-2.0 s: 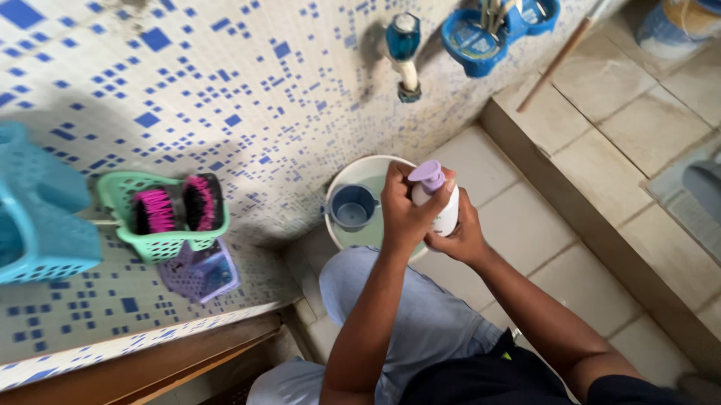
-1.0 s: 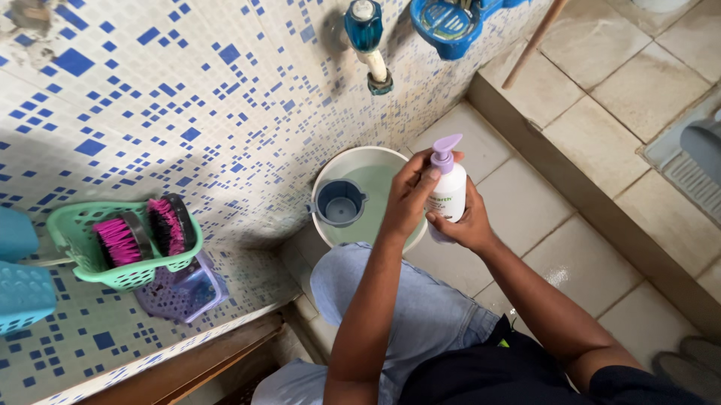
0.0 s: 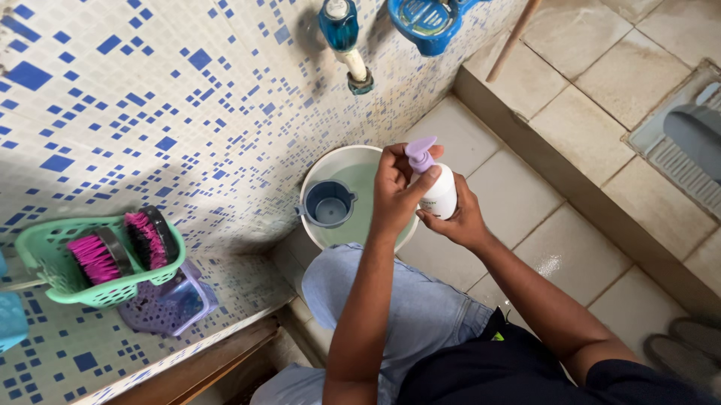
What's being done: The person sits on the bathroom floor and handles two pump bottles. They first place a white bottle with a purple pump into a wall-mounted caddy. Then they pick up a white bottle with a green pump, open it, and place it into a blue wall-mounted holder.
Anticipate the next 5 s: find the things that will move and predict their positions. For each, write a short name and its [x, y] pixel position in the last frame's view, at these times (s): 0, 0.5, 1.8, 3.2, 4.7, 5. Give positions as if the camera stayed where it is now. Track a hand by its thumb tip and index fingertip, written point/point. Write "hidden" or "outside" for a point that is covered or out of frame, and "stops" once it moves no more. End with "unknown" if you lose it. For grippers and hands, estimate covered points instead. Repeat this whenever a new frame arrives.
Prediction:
left hand: [434, 170]/[418, 148] [424, 172]/[429, 151] [428, 174]/[431, 152] [436, 180]/[426, 155] [427, 171]/[437, 154] [431, 172]/[433, 157]

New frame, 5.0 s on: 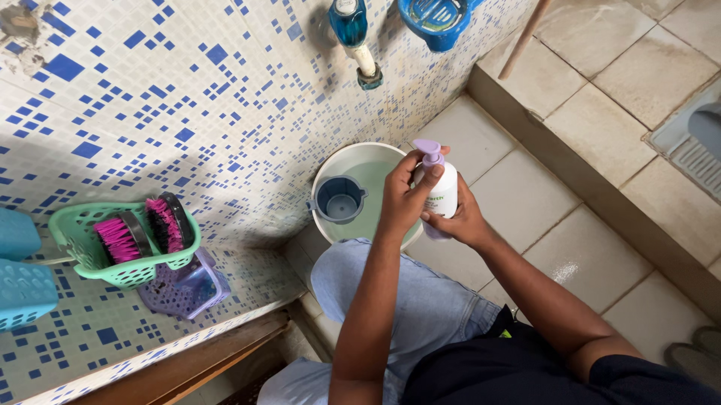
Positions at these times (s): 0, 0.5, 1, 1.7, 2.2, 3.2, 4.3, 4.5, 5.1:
white bottle with purple pump: [439, 191] [434, 195] [435, 195] [438, 158] [424, 205] [432, 207] [430, 217] [432, 211] [429, 199]
left hand: [439, 167]/[442, 152] [427, 167]/[425, 150] [425, 165]/[430, 150] [441, 180]/[426, 147] [402, 186]/[445, 197] [434, 209]/[441, 202] [437, 231]/[440, 213] [440, 228]/[438, 205] [443, 207]/[435, 188]
right hand: [427, 216]/[434, 173] [424, 219]/[424, 175] [426, 220]/[427, 175] [463, 169]/[444, 151] [456, 161]/[424, 153] [465, 143]/[435, 157] [431, 182]/[456, 187] [429, 178]/[456, 187] [425, 153]/[441, 165]

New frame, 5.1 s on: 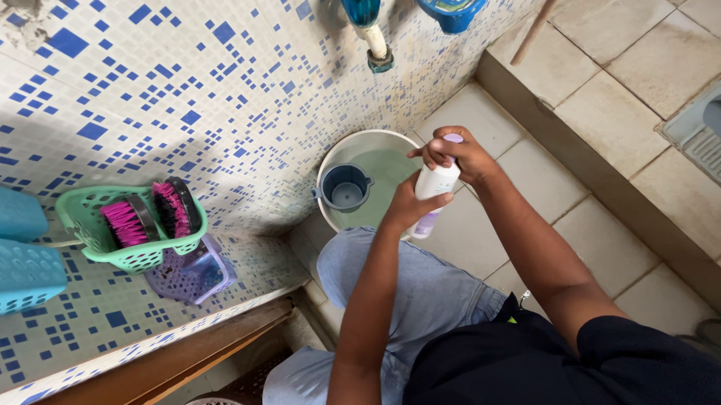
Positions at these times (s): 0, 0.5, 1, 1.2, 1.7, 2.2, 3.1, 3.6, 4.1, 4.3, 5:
white bottle with purple pump: [435, 188] [428, 181] [431, 180] [431, 179] [432, 182] [425, 202] [430, 196] [422, 176] [414, 167] [412, 165] [422, 167]
left hand: [449, 196]/[441, 177] [442, 186]/[438, 173] [445, 187]/[441, 171] [446, 190]/[436, 170] [447, 190]/[442, 172] [414, 194]/[447, 202] [439, 201]/[444, 191] [440, 186]/[420, 162] [438, 176]/[403, 157] [434, 173]/[398, 153] [438, 188]/[426, 171]
right hand: [432, 140]/[448, 152] [428, 125]/[420, 147] [454, 116]/[430, 142] [446, 121]/[442, 145] [452, 116]/[440, 133] [457, 114]/[452, 147] [431, 153]/[413, 144] [407, 132]/[398, 135] [408, 119]/[399, 122] [410, 115]/[401, 117] [408, 117]/[397, 121]

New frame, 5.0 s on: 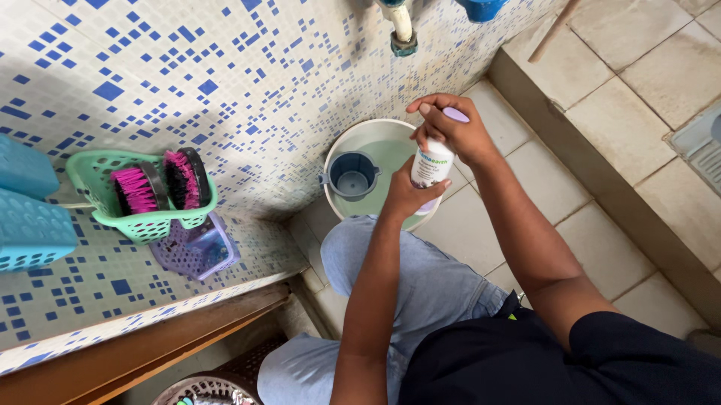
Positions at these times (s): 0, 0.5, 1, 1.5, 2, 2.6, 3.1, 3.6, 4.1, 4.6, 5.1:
white bottle with purple pump: [433, 161] [423, 154] [298, 172] [145, 191] outside outside outside outside outside outside outside
left hand: [446, 184]/[435, 166] [443, 169]/[411, 150] [285, 193]/[299, 167] [159, 276]/[106, 263] outside outside outside outside outside outside outside
right hand: [423, 108]/[411, 112] [415, 104]/[408, 86] [314, 183]/[296, 140] [192, 238]/[148, 166] outside outside outside outside outside outside outside

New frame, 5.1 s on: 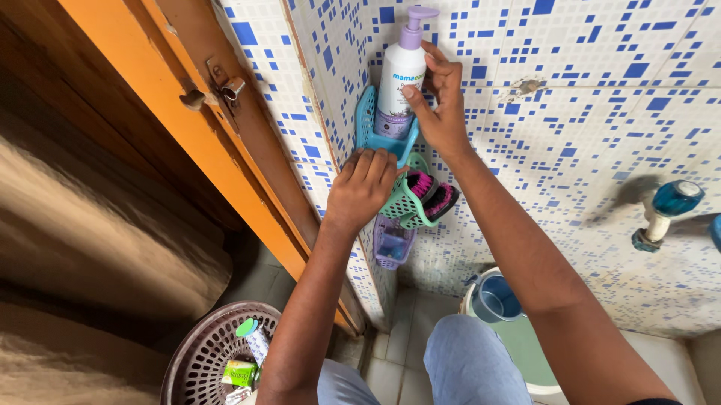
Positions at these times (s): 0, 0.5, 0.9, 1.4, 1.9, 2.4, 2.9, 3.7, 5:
left hand: [402, 167]/[386, 156] [404, 169]/[388, 157] [403, 170]/[386, 157] [404, 171]/[388, 160] [401, 170]/[386, 156] [391, 183]/[389, 168] [361, 270]/[357, 259] outside outside
right hand: [405, 88]/[424, 64] [425, 118]/[416, 104] [424, 107]/[428, 84] [395, 65]/[414, 40] [400, 111]/[426, 84] [406, 169]/[428, 139] [381, 235]/[382, 211] [306, 381]/[301, 371] [307, 377]/[301, 362]

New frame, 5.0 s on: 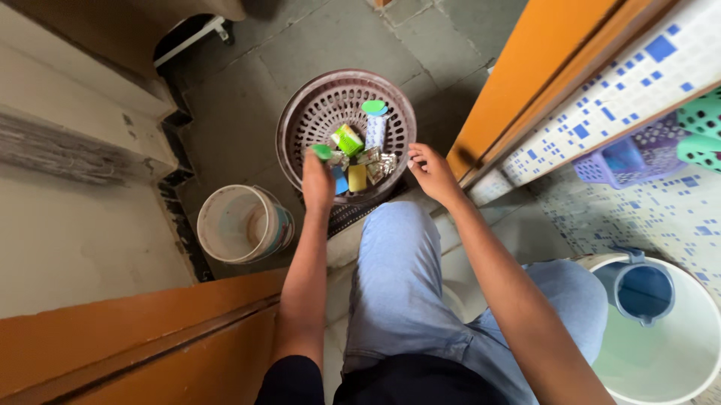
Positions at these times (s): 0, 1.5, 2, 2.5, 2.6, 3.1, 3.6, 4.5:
small white soap bottle: [327, 166] [523, 217] [527, 216] [516, 217] [520, 217] [518, 212] [517, 214] [527, 209]
green pump cap: [322, 151] [520, 192] [539, 187] [519, 181] [527, 187] [508, 167] [519, 179] [512, 204]
left hand: [326, 162]/[319, 150] [556, 218]/[537, 190] [539, 211]/[547, 188] [545, 209]/[552, 186] [538, 218]/[559, 197] [536, 196]/[536, 170] [541, 209]/[544, 178] [553, 242]/[553, 200]
right hand: [409, 163]/[411, 146] [502, 221]/[531, 203] [502, 219]/[526, 204] [497, 223]/[521, 205] [501, 223]/[523, 204] [500, 219]/[525, 201] [502, 219]/[525, 201] [508, 215]/[537, 197]

